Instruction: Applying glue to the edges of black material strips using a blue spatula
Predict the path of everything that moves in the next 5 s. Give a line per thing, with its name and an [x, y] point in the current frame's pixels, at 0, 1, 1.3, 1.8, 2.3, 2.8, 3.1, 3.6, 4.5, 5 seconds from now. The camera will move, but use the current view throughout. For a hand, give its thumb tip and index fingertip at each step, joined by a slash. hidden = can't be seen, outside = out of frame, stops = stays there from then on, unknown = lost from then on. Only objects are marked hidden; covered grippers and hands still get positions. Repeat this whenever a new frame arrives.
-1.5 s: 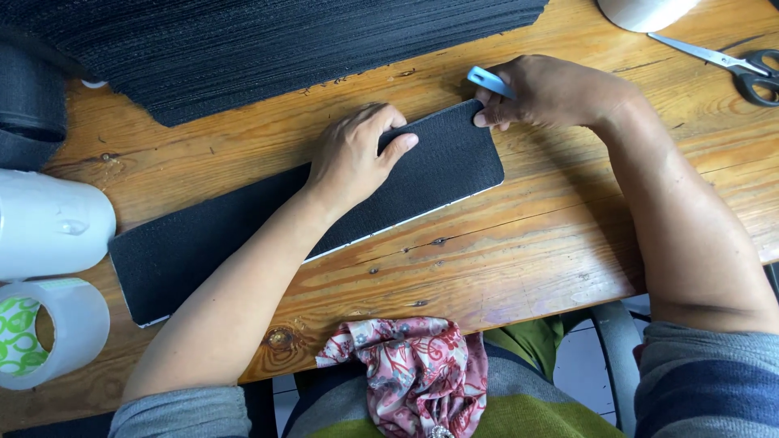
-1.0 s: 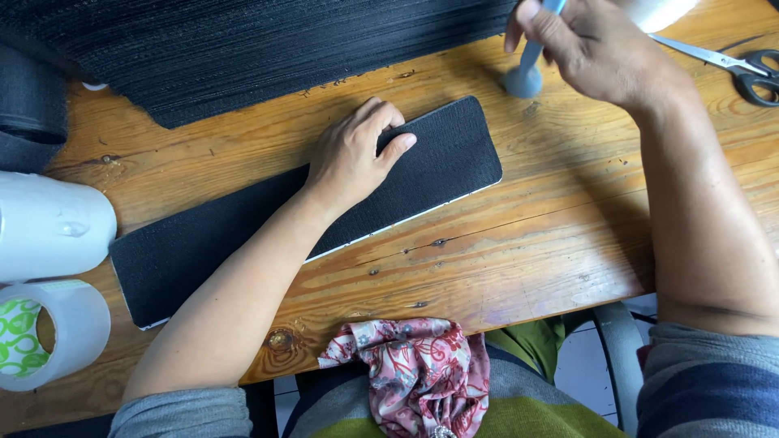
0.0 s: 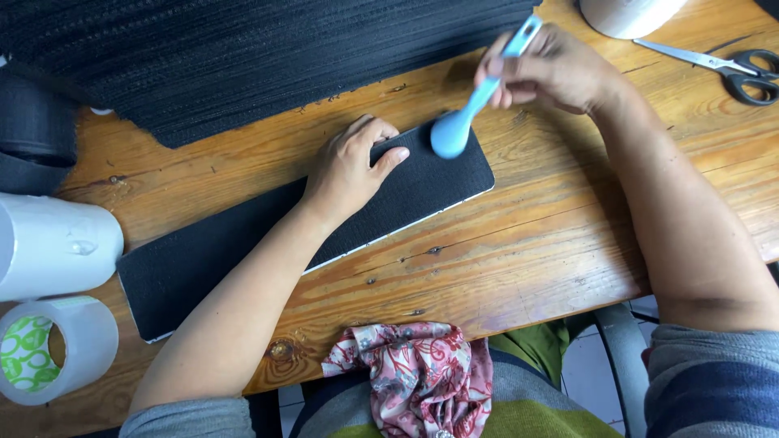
light blue plastic spatula brush: [483, 90] [470, 75] [473, 86] [490, 71] [496, 124] [491, 98] [505, 129] [496, 106] [490, 131] [490, 85]
right hand: [492, 73]/[484, 81] [479, 61]/[467, 71] [486, 65]/[474, 76] [502, 40]/[492, 57] [490, 88]/[488, 107] [496, 68]/[490, 88] [495, 96]/[495, 118] [495, 72]/[490, 94] [480, 109]/[479, 126] [494, 51]/[488, 74]

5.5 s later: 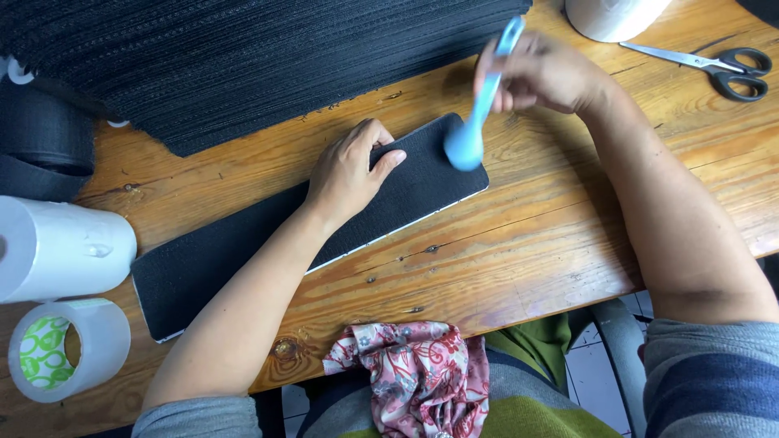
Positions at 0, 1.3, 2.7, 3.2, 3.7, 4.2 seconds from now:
light blue plastic spatula brush: [484, 97] [535, 170] [369, 117] [371, 113] [364, 104] [383, 153]
long black strip with white edge: [312, 226] [319, 223] [278, 195] [230, 182] [230, 183] [245, 187]
left hand: [400, 154]/[385, 150] [360, 121]/[351, 122] [297, 79]/[301, 93] [209, 58]/[237, 55] [213, 58]/[230, 54] [234, 63]/[250, 63]
right hand: [480, 70]/[477, 94] [537, 131]/[524, 150] [390, 124]/[386, 137] [379, 116]/[364, 109] [378, 98]/[367, 97] [395, 140]/[386, 151]

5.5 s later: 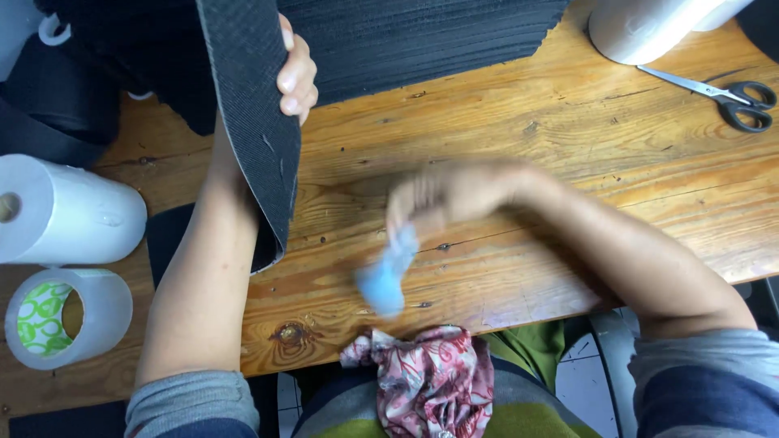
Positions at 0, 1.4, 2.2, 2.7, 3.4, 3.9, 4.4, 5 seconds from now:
light blue plastic spatula brush: [400, 246] [453, 161] [407, 92] [448, 88] [413, 136] [415, 174] [404, 184] [463, 93]
long black strip with white edge: [270, 176] [296, 183] [293, 186] [295, 190] [294, 190] [294, 190] [296, 189] [314, 194]
left hand: [273, 46]/[292, 43] [314, 71]/[319, 68] [318, 71]/[320, 70] [321, 70]/[321, 72] [321, 71]/[321, 73] [316, 73]/[317, 70] [316, 74]/[318, 73] [365, 87]/[353, 82]
right hand: [408, 229]/[404, 236] [482, 154]/[475, 164] [417, 79]/[416, 76] [468, 88]/[462, 94] [429, 116]/[421, 121] [422, 139]/[413, 146] [409, 150]/[399, 165] [470, 97]/[455, 105]

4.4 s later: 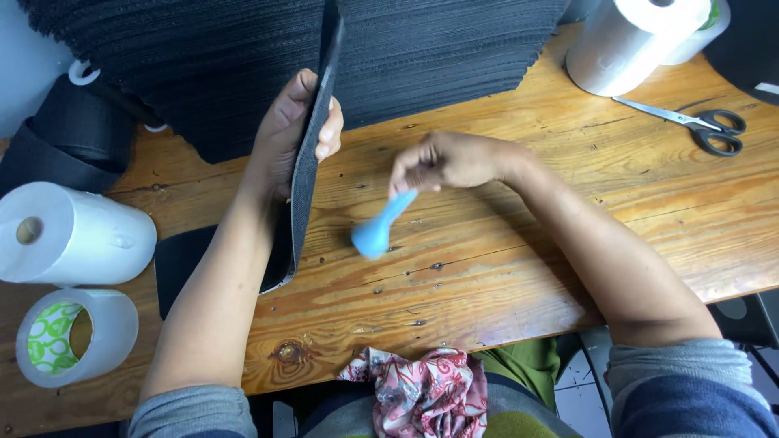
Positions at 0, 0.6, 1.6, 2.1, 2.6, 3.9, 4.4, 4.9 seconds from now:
light blue plastic spatula brush: [399, 204] [452, 121] [484, 79] [493, 125] stops
long black strip with white edge: [297, 209] [314, 214] [324, 222] stops
left hand: [316, 107]/[319, 105] [361, 117]/[351, 113] [409, 159]/[395, 155] [410, 153]/[403, 148] [406, 156]/[406, 153] stops
right hand: [403, 173]/[394, 187] [459, 125]/[445, 132] [460, 94]/[483, 104] [462, 149]/[486, 160] [461, 152]/[481, 154] [464, 147]/[482, 150] stops

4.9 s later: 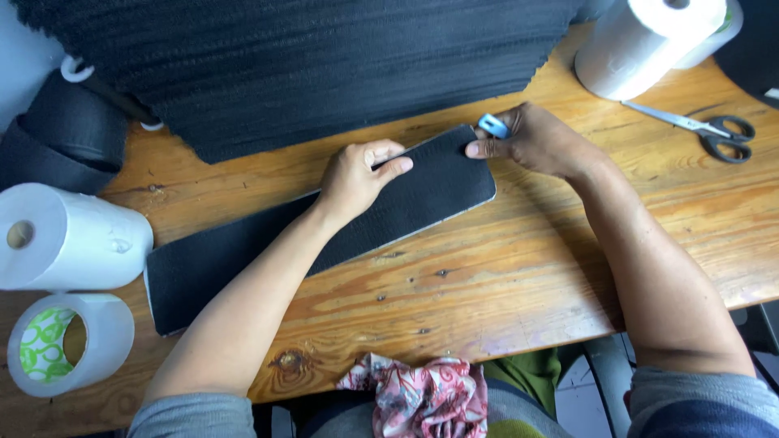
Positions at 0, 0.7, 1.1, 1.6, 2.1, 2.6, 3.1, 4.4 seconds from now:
light blue plastic spatula brush: [498, 129] [498, 131] [493, 129] [545, 94] [555, 97] [572, 88] [571, 91] [532, 106]
long black strip with white edge: [324, 229] [323, 229] [324, 230] [382, 190] [385, 183] [391, 166] [389, 164] [356, 173]
left hand: [409, 164]/[409, 159] [411, 164]/[410, 157] [410, 159]/[408, 146] [345, 194]/[336, 172] [266, 202]/[243, 193] [233, 184]/[230, 171] [230, 175]/[223, 165] [196, 190]/[189, 180]
right hand: [471, 155]/[487, 156] [467, 156]/[489, 159] [465, 152]/[495, 161] [519, 117]/[541, 130] [528, 117]/[562, 120] [538, 107]/[576, 111] [538, 108]/[574, 112] [500, 128]/[536, 135]

